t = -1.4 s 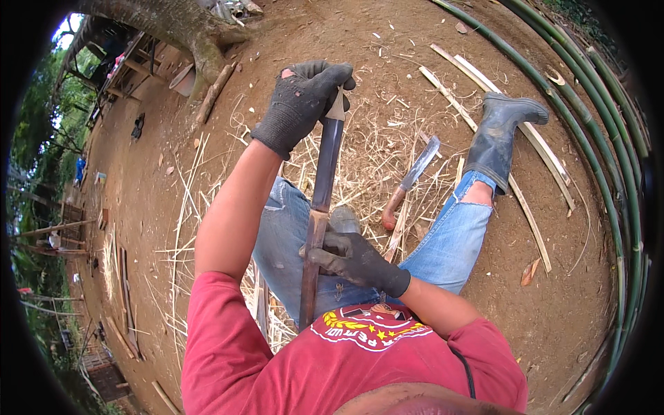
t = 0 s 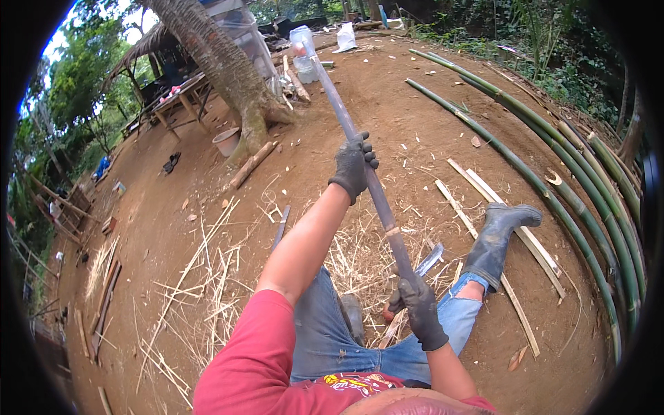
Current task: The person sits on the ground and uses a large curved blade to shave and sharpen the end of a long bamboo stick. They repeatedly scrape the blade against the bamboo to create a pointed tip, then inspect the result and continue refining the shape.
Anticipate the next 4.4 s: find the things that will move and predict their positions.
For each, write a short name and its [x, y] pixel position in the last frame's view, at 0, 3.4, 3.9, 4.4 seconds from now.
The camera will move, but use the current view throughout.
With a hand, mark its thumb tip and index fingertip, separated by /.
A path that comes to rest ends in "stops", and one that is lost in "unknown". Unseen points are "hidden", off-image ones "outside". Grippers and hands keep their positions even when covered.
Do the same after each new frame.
long dark bamboo strip: [371, 182] hidden [448, 171] [467, 149]

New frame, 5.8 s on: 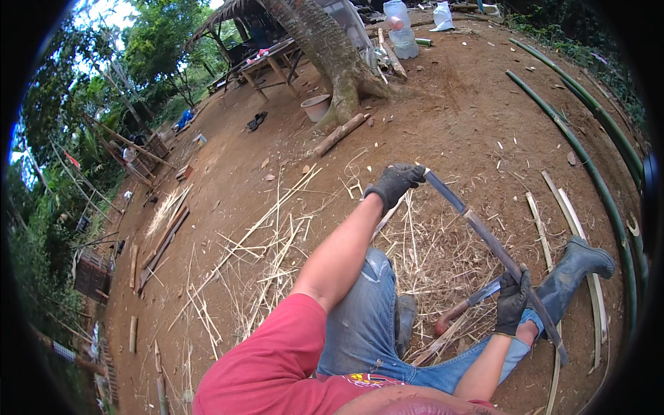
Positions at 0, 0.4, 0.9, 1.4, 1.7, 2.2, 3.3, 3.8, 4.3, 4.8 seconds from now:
long dark bamboo strip: [496, 249] [494, 246] [498, 244] [490, 242] [495, 248] [488, 249] [483, 250] [503, 258] [466, 268] [490, 248]
left hand: [423, 169]/[423, 171] [421, 159]/[427, 164] [399, 141]/[426, 152] [409, 158]/[406, 161] [410, 162]/[406, 163] [402, 166]/[399, 169] [397, 167]/[391, 169] [407, 171]/[405, 173] [406, 164]/[406, 164] [398, 158]/[400, 159]
right hand: [527, 276]/[522, 265] [525, 275]/[519, 262] [527, 277]/[522, 263] [525, 276]/[521, 263] [524, 277]/[521, 264] [520, 275]/[515, 263] [514, 275]/[509, 262] [532, 278]/[530, 265] [475, 307]/[477, 296] [512, 277]/[510, 263]

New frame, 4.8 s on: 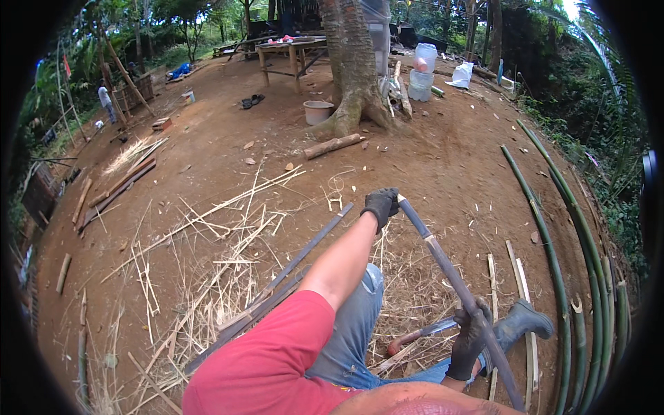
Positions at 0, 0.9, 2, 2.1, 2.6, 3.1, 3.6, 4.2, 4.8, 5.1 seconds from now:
long dark bamboo strip: [461, 288] [459, 296] [455, 306] [455, 305] [456, 299] [454, 303] [453, 307] [452, 308] stops
left hand: [399, 191]/[399, 193] [431, 205]/[436, 206] [422, 204]/[421, 206] [422, 203]/[421, 206] [423, 208]/[415, 211] [421, 202]/[415, 210] [418, 213]/[414, 214] [424, 221]/[415, 233] [402, 221]/[405, 217] [407, 218]/[404, 213]
right hand: [479, 314]/[478, 303] [475, 332]/[469, 323] [469, 334]/[464, 324] [470, 334]/[465, 324] [472, 337]/[472, 325] [472, 334]/[467, 324] [468, 334]/[462, 325] [466, 335]/[459, 327] stops

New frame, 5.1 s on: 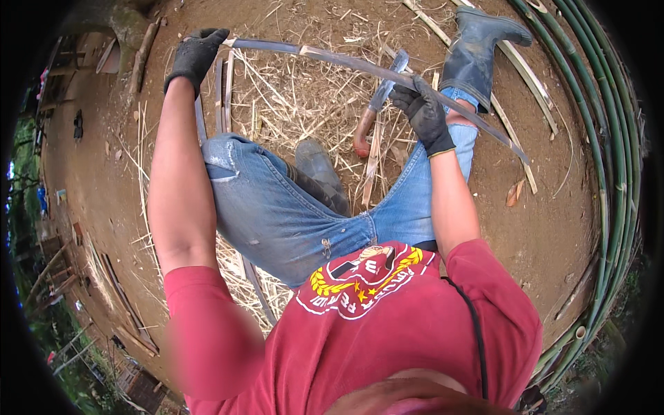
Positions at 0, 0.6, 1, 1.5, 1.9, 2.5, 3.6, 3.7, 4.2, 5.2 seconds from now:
long dark bamboo strip: [376, 71] [346, 5] outside [175, 33] [128, 88] [141, 104] [110, 159] [122, 155] [130, 141] [152, 98]
wooden-handled machete: [378, 102] [378, 102] [381, 103] [395, 101] [399, 90] [375, 93] [352, 109] [354, 104] [358, 101] [357, 99]
left hand: [227, 38]/[223, 36] [329, 20]/[331, 15] outside [122, 22]/[144, 11] [87, 84]/[116, 53] [73, 112]/[98, 91] [83, 147]/[96, 111] [109, 124]/[141, 86] [130, 99]/[169, 70] [196, 58]/[214, 50]
right hand: [423, 90]/[407, 81] [371, 30]/[367, 15] [354, 123]/[388, 111] [380, 101]/[386, 103] [392, 88]/[387, 92] [368, 94]/[364, 102] [349, 116]/[350, 122] [352, 114]/[353, 118] stops

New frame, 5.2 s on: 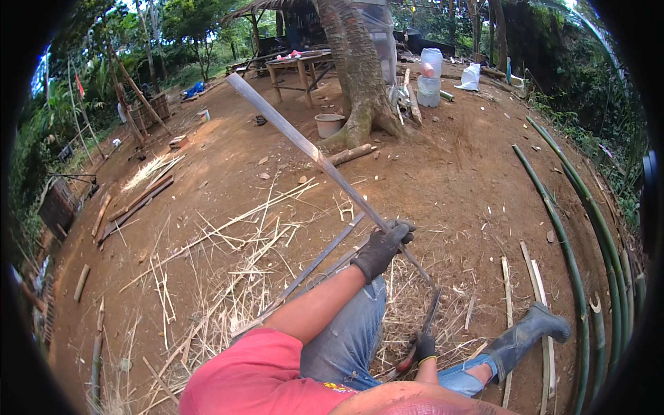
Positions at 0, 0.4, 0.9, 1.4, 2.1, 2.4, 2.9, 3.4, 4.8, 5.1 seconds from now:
long dark bamboo strip: [368, 211] [379, 207] [374, 212] [377, 211] [378, 212] [379, 212] [379, 213] [379, 212] [357, 218] [373, 228]
wooden-handled machete: [427, 324] [432, 322] [424, 325] [426, 324] [427, 323] [427, 323] [426, 324] [426, 324] [446, 333] [453, 333]
left hand: [406, 225]/[412, 229] [417, 230]/[423, 234] [412, 230]/[419, 237] [414, 229]/[422, 236] [417, 231]/[423, 237] [417, 231]/[424, 237] [417, 232]/[423, 237] [417, 234]/[424, 236] [332, 194]/[361, 200] [351, 186]/[376, 200]
right hand: [418, 332]/[416, 333] [419, 333]/[417, 333] [415, 335]/[414, 335] [417, 334]/[417, 335] [417, 334]/[416, 335] [417, 336]/[416, 335] [417, 335]/[417, 335] [418, 335]/[418, 334] [431, 333]/[429, 334] [445, 332]/[447, 333]

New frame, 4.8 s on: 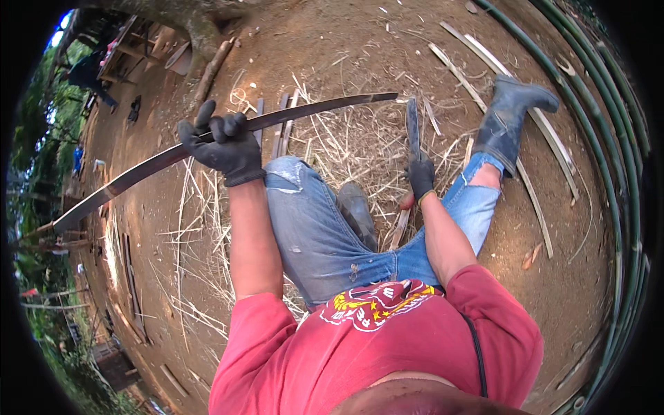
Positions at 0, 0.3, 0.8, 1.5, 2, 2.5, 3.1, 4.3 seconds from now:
long dark bamboo strip: [213, 136] [238, 127] [241, 127] [245, 127] [236, 126] [236, 119] [239, 114] [240, 136]
wooden-handled machete: [415, 150] [420, 147] [416, 150] [410, 134] [401, 163] [401, 161] [409, 133] [392, 168]
left hand: [171, 145]/[199, 119] [182, 118]/[213, 103] [191, 106]/[216, 100] [194, 107]/[214, 103] [187, 114]/[209, 101] [177, 117]/[202, 97] [193, 106]/[208, 100] [192, 125]/[198, 128]
right hand: [400, 159]/[400, 161] [412, 151]/[415, 150] [411, 151]/[416, 150] [406, 151]/[409, 147] [399, 169]/[404, 167] [399, 168]/[405, 165] [404, 148]/[409, 146] [391, 178]/[397, 177]

